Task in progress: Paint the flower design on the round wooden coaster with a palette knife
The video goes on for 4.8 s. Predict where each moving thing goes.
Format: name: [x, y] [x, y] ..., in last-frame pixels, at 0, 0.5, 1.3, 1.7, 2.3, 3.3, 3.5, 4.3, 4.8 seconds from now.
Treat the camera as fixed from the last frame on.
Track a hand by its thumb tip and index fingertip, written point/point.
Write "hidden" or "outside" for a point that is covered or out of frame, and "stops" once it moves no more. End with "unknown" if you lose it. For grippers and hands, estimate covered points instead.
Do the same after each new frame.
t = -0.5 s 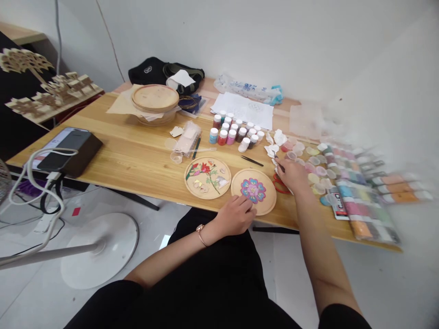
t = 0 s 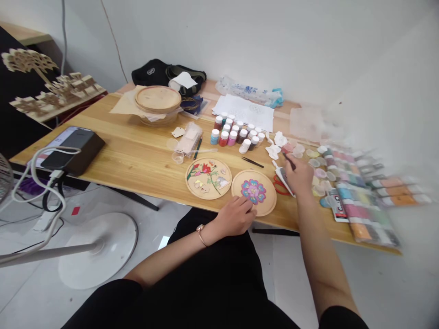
right hand: [286, 161]/[282, 155] [290, 156]/[285, 160] [288, 161]/[285, 163] [287, 162]/[284, 164] [284, 165]/[283, 164] [290, 159]/[285, 159] [296, 156]/[291, 154] [286, 159]/[283, 159] [288, 162]/[285, 161]

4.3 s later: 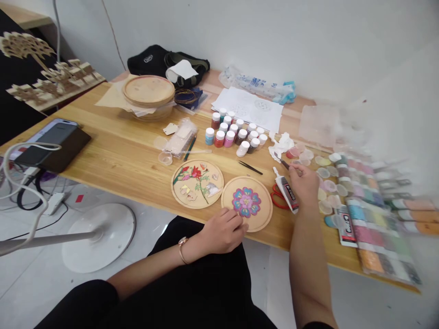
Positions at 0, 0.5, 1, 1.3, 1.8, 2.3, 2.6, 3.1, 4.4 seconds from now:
dark-handled palette knife: [285, 164] [287, 168] [288, 169] [289, 170] [291, 165] [287, 169] [289, 166] [297, 163] [289, 168]
right hand: [289, 168]/[286, 166] [291, 171]/[288, 169] [292, 171]/[288, 169] [294, 171]/[289, 169] [296, 168]/[291, 165] [292, 170]/[288, 170] [295, 167]/[290, 166] [299, 166]/[295, 160] [293, 174]/[289, 170]

